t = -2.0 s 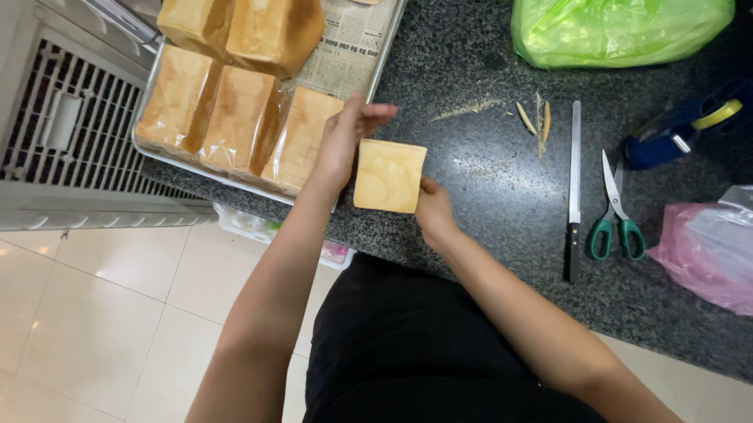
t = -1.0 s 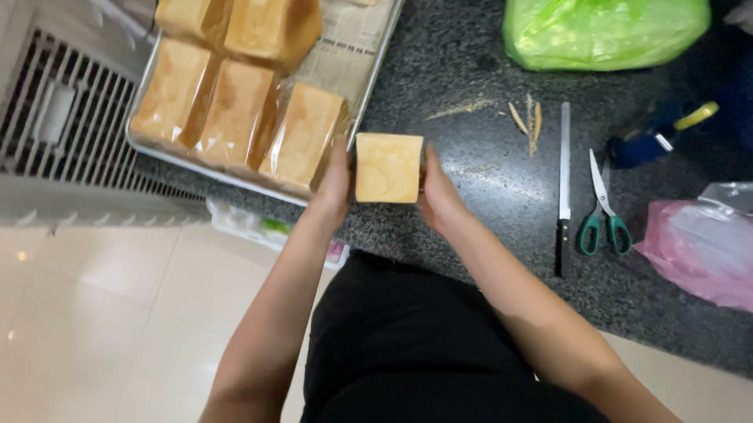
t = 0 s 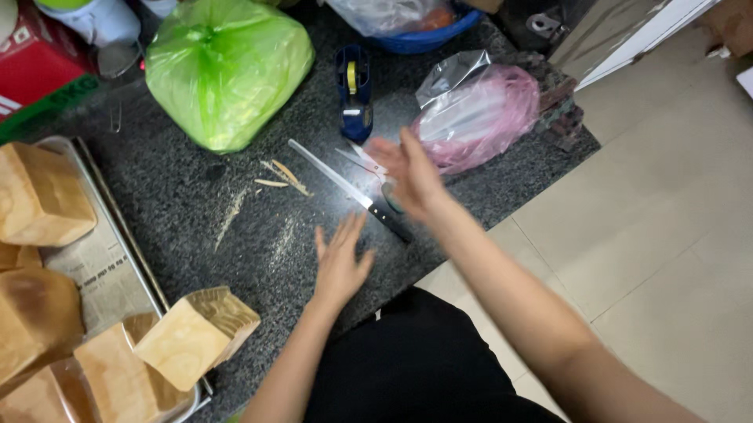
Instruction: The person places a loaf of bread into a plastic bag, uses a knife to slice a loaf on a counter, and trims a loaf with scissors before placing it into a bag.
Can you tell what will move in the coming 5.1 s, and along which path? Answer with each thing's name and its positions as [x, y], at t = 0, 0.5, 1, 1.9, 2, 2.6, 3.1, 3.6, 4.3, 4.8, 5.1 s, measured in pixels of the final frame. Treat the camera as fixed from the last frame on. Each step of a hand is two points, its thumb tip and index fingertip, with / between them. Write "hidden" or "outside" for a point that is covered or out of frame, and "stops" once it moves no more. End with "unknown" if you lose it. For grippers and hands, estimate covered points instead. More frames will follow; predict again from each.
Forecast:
clear plastic bag: [454, 89] [457, 96] [462, 104] [471, 89] [479, 77] [391, 158] [372, 162] [365, 273] [311, 311] [315, 323] [324, 303]
left hand: [371, 244]/[360, 213] [375, 247]/[373, 232] [380, 247]/[380, 234] [392, 239]/[396, 228] [389, 240]/[393, 230] [328, 220]/[346, 213] [301, 239]/[304, 233] [314, 295]/[316, 283] [226, 384]/[223, 372] [207, 394]/[213, 382] [252, 417]/outside
right hand: [405, 135]/[375, 146] [434, 132]/[439, 131] [432, 137]/[437, 138] [439, 97]/[444, 103] [452, 81]/[452, 90] [433, 155]/[424, 158] [414, 177]/[408, 180] [326, 280]/[293, 243] [267, 332]/[258, 326] [253, 337]/[250, 336] [243, 347]/[265, 339]

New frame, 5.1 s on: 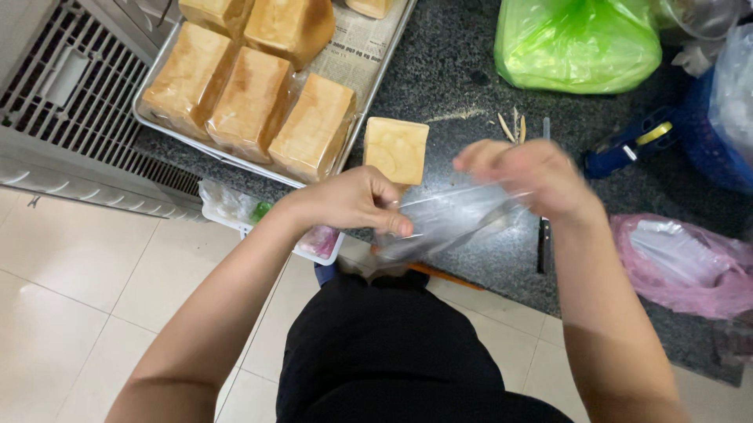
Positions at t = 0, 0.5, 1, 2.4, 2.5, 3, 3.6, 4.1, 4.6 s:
clear plastic bag: [453, 221] [348, 246] [379, 222] [393, 183] [394, 182] [390, 183] [392, 183] [427, 101] [423, 90]
left hand: [415, 228]/[379, 229] [339, 118]/[342, 133] [363, 147]/[373, 154] [375, 111]/[376, 112] [376, 112]/[376, 113] [374, 104]/[380, 111] [373, 152]/[367, 120] [360, 39]/[379, 57] [369, 142]/[375, 141]
right hand: [515, 180]/[510, 193] [454, 158]/[439, 161] [451, 150]/[439, 155] [430, 118]/[424, 118] [429, 114]/[422, 119] [421, 105]/[414, 112] [441, 113]/[426, 117] [431, 137]/[427, 127] [424, 141]/[427, 139]

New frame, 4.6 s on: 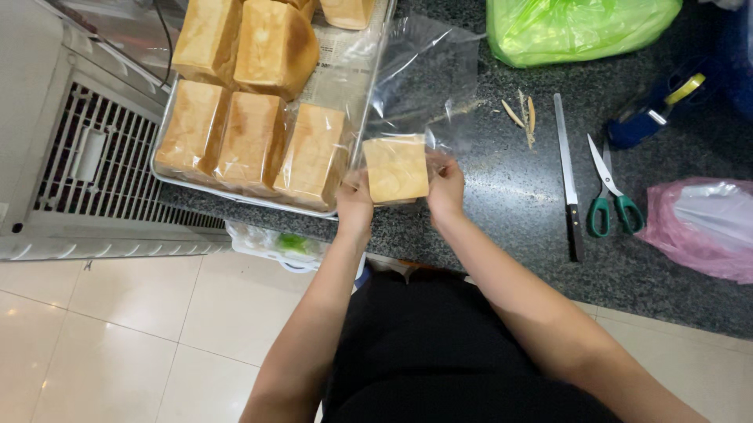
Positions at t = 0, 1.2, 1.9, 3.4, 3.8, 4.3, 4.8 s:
sliced bread loaf: [397, 169] [392, 171] [383, 193] [366, 227] [366, 227] [366, 227] [365, 193]
clear plastic bag: [414, 112] [396, 168] [382, 187] [363, 211] [370, 218] [358, 187] [373, 179]
left hand: [367, 173]/[374, 169] [365, 177]/[378, 168] [392, 244]/[384, 225] [338, 162]/[321, 141] [402, 276]/[386, 251] [305, 194]/[314, 195] [366, 245]/[318, 189]
right hand: [424, 161]/[427, 158] [417, 175]/[405, 170] [400, 251]/[405, 202] [401, 240]/[398, 210] [353, 180]/[353, 160] [409, 174]/[415, 172] [399, 237]/[414, 173]

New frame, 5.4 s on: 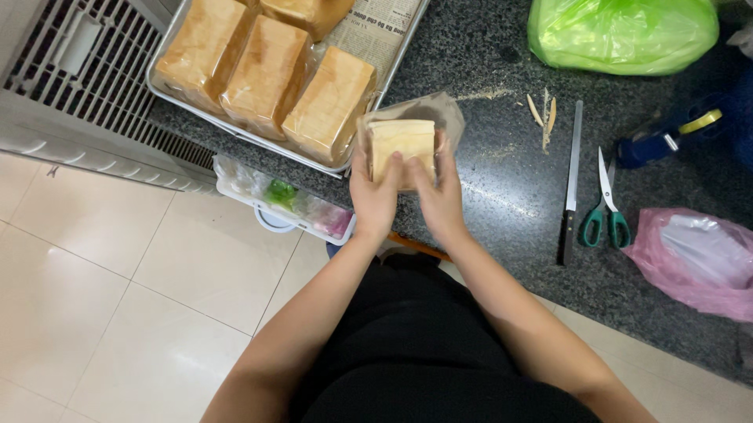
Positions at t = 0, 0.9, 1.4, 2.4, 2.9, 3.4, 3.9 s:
clear plastic bag: [408, 139] [399, 144] [394, 152] [405, 140] [400, 136] [409, 133] [413, 136]
left hand: [395, 158]/[366, 128] [403, 181]/[332, 127] [398, 175]/[361, 135] [388, 164]/[361, 133] [389, 161]/[370, 131] [403, 200]/[389, 157] [389, 114]/[393, 100]
right hand: [414, 162]/[437, 129] [382, 173]/[390, 137] [384, 131]/[396, 120] [423, 164]/[435, 134] [407, 182]/[411, 150] [395, 185]/[394, 145] [388, 191]/[395, 150]

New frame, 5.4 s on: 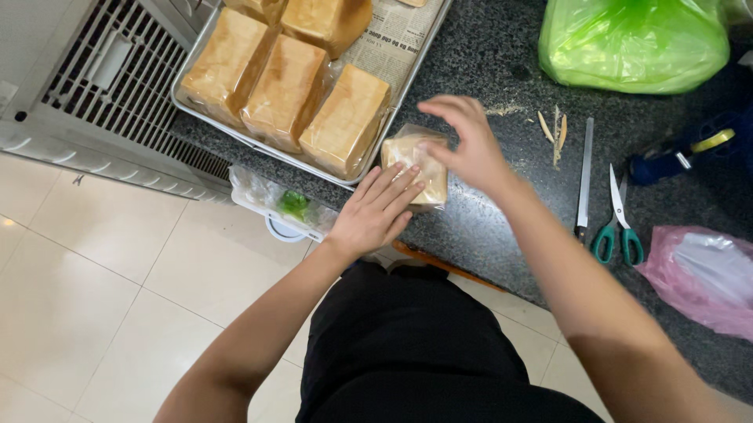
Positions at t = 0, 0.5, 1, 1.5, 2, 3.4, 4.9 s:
sliced bread loaf: [414, 170] [414, 175] [412, 162] [428, 166] [512, 172] [617, 182] [611, 185]
clear plastic bag: [414, 166] [414, 175] [412, 162] [428, 166] [512, 172] [617, 182] [611, 185]
left hand: [409, 213]/[421, 180] [412, 212]/[425, 180] [390, 207]/[413, 194] [411, 207]/[430, 162] [505, 211]/[512, 178] [595, 216]/[621, 185] [585, 221]/[616, 194]
right hand: [424, 147]/[422, 108] [404, 159]/[396, 152] [416, 198]/[404, 166] [429, 232]/[420, 196] [597, 205]/[594, 195] [688, 130]/[671, 130] [659, 190]/[663, 186]

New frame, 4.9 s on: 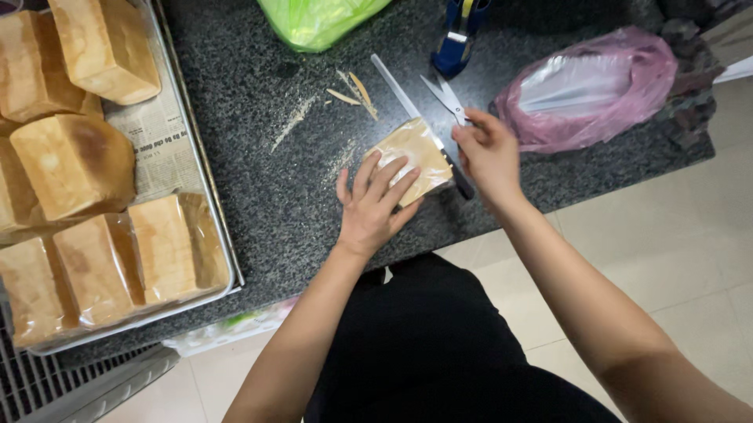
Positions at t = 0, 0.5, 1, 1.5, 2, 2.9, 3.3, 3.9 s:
sliced bread loaf: [409, 162] [415, 161] [411, 160] [412, 154] [414, 154] [346, 188] [213, 213] [137, 152]
clear plastic bag: [409, 162] [415, 161] [411, 160] [412, 154] [414, 154] [346, 188] [211, 206] [137, 152]
left hand: [419, 201]/[415, 171] [426, 205]/[407, 163] [421, 206]/[420, 179] [413, 210]/[426, 182] [416, 213]/[434, 180] [328, 203]/[243, 176] [220, 229]/[149, 251] [142, 174]/[163, 183]
right hand: [456, 129]/[460, 119] [453, 192]/[471, 174] [448, 190]/[468, 173] [460, 191]/[465, 191] [462, 195]/[473, 191] [418, 170]/[386, 181] [258, 166]/[256, 156] [147, 111]/[152, 89]

